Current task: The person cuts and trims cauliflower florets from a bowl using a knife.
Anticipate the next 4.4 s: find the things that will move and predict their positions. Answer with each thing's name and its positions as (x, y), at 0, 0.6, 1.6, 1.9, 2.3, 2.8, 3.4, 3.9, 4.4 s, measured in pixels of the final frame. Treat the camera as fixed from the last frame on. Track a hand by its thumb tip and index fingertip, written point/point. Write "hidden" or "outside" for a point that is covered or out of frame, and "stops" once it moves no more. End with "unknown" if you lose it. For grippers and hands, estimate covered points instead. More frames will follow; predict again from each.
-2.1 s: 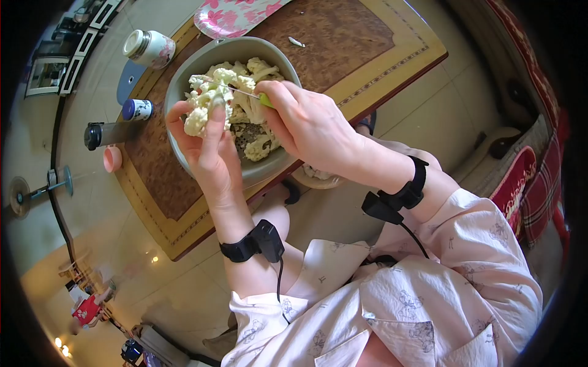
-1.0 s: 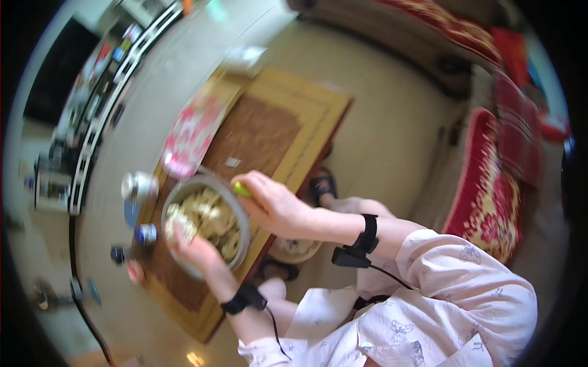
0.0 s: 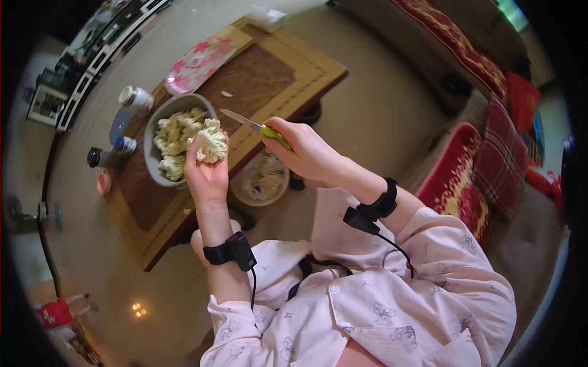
knife with green handle: (261, 129) (179, 137) (179, 135) (181, 135) (184, 135) (186, 129) (187, 128) (188, 129) (185, 134)
medium cauliflower floret: (210, 142) (159, 134) (159, 133) (161, 132) (164, 130) (168, 126) (171, 125) (172, 127) (169, 131)
left hand: (194, 136)/(199, 125) (152, 140)/(149, 129) (166, 139)/(154, 115) (167, 139)/(155, 116) (166, 138)/(159, 116) (168, 133)/(165, 116) (170, 128)/(173, 115) (171, 125)/(173, 115) (162, 132)/(173, 116)
right hand: (268, 140)/(268, 131) (181, 142)/(181, 133) (184, 141)/(182, 131) (185, 141)/(185, 131) (190, 141)/(187, 131) (194, 135)/(193, 127) (195, 136)/(191, 119) (194, 136)/(194, 126) (193, 142)/(191, 126)

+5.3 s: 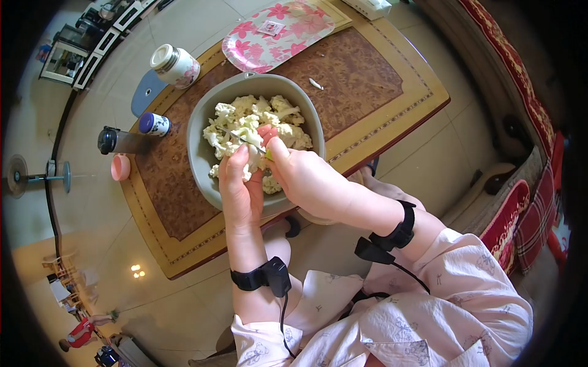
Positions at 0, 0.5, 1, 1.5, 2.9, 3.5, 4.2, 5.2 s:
knife with green handle: (263, 151) (265, 149) (274, 136) (293, 111) (401, 158) (299, 135) (281, 159) (295, 147)
medium cauliflower floret: (245, 147) (247, 151) (247, 148) (259, 146) (358, 159) (262, 138) (251, 145) (258, 134)
left hand: (240, 141)/(259, 126) (236, 145)/(252, 120) (233, 149)/(245, 126) (245, 151)/(256, 120) (342, 142)/(358, 130) (241, 137)/(244, 118) (234, 149)/(237, 113) (251, 135)/(239, 102)
right hand: (281, 171)/(279, 153) (271, 163)/(276, 151) (266, 156)/(276, 129) (279, 138)/(281, 121) (402, 168)/(401, 163) (301, 148)/(307, 143) (287, 174)/(294, 158) (296, 162)/(301, 143)

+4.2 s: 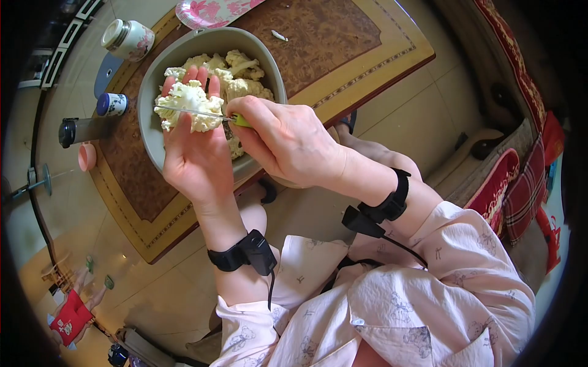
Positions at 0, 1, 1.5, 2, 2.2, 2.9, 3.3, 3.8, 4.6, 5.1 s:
knife with green handle: (229, 118) (244, 102) (240, 107) (231, 108) (235, 106) (228, 110) (226, 112) (222, 115) (215, 121) (217, 98)
medium cauliflower floret: (193, 107) (198, 92) (197, 91) (200, 91) (195, 91) (199, 97) (201, 100) (194, 107) (184, 116) (193, 115)
left hand: (172, 115)/(176, 73) (185, 94)/(177, 60) (188, 94)/(185, 58) (189, 95)/(190, 61) (192, 91)/(189, 61) unknown
right hand: (238, 135)/(244, 116) (247, 120)/(251, 97) (252, 121)/(245, 100) (239, 123)/(243, 105) (245, 123)/(253, 103) (236, 125)/(247, 111) (234, 128)/(244, 114) (225, 132)/(238, 122) (213, 138)/(228, 126) (209, 119)/(215, 90)

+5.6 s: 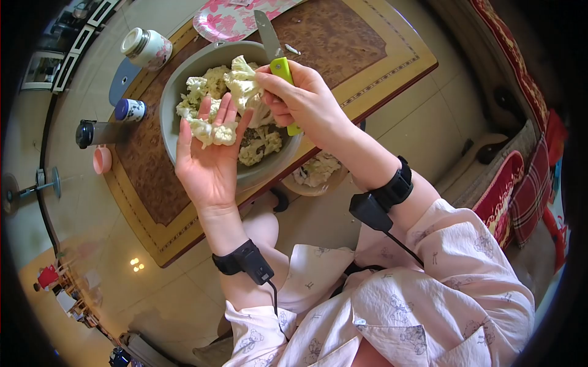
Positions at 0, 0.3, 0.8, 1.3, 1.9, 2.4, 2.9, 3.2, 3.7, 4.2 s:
knife with green handle: (278, 64) (285, 62) (284, 63) (279, 70) (276, 70) (261, 79) (261, 93) (249, 125) (243, 127) (241, 125)
medium cauliflower floret: (243, 83) (251, 76) (251, 78) (244, 81) (239, 80) (221, 109) (207, 117) (202, 117) stops
small split cauliflower piece: (212, 132) (202, 119) (213, 124) (223, 129) (231, 123) hidden hidden hidden hidden hidden
left hand: (188, 120)/(208, 94) (200, 120)/(200, 100) (216, 125)/(197, 104) (229, 133)/(208, 110) (238, 125)/(218, 113) (213, 117)/(212, 94) (223, 116)/(190, 90) (223, 121)/(183, 89) (209, 121)/(187, 86) (208, 119)/(188, 86)
right hand: (258, 73)/(256, 76) (268, 65)/(265, 71) (265, 70)/(265, 74) (261, 72)/(256, 76) (262, 71)/(257, 76) (246, 92)/(238, 89) (256, 103)/(259, 96) (252, 134)/(252, 120) (248, 134)/(250, 122) (246, 134)/(246, 119)

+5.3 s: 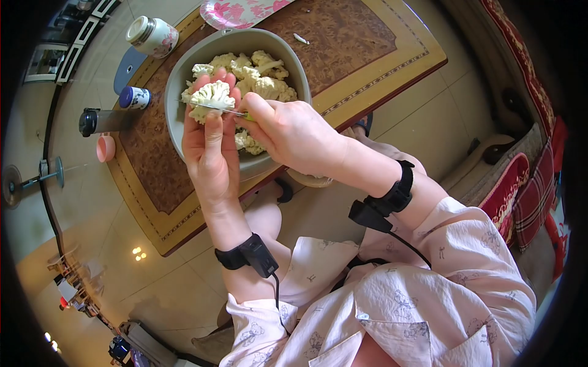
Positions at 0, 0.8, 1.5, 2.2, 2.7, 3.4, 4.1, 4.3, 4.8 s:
knife with green handle: (243, 114) (243, 108) (260, 83) (285, 54) (323, 33) (300, 45) (298, 44) (299, 44) (290, 50)
medium cauliflower floret: (210, 100) (215, 106) (206, 115) hidden hidden hidden hidden hidden hidden
slim long-stemmed cauliflower floret: hidden hidden hidden hidden hidden (196, 84) (224, 82) stops
left hand: (216, 106)/(204, 74) (217, 106)/(212, 80) (210, 114)/(204, 99) (191, 110)/(193, 98) (223, 74)/(214, 55) (194, 80)/(193, 61) (207, 114)/(181, 98) (235, 143)/(203, 105) (232, 142)/(203, 109)
right hand: (246, 125)/(256, 111) (242, 122)/(250, 115) (259, 93)/(266, 75) (274, 72)/(278, 59) (314, 44)/(316, 40) (291, 64)/(294, 55) (284, 67)/(288, 53) (284, 66)/(288, 53) (282, 70)/(283, 58)

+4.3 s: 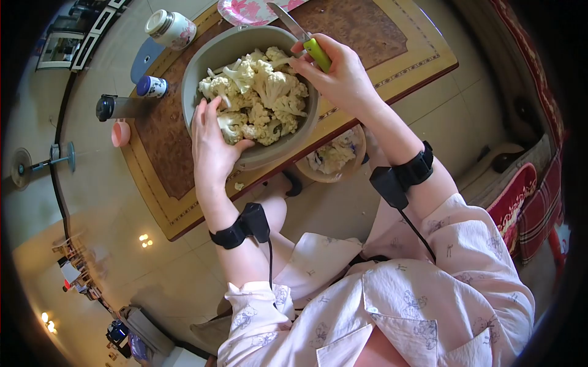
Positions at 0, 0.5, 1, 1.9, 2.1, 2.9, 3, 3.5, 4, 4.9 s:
knife with green handle: (309, 42) (300, 48) (286, 58) (293, 50) (286, 64) (286, 87) (285, 88) (282, 94) (284, 86) (344, 150)
large cauliflower floret: (230, 127) (229, 125) (229, 92) (244, 94) (234, 96) (242, 111) (242, 112) (242, 110) (245, 99) (231, 96)
left hand: (246, 134)/(218, 96) (243, 132)/(217, 100) (199, 94)/(226, 72) (272, 115)/(224, 68) (237, 123)/(230, 66) (249, 129)/(229, 87) (251, 128)/(227, 88) (251, 123)/(238, 89) (269, 110)/(246, 80) (208, 108)/(220, 75)
right hand: (294, 62)/(298, 50) (291, 66)/(294, 55) (275, 70)/(278, 69) (295, 48)/(283, 54) (294, 58)/(286, 58) (269, 102)/(289, 97) (268, 102)/(291, 103) (266, 106)/(296, 103) (272, 93)/(297, 110) (343, 173)/(357, 149)

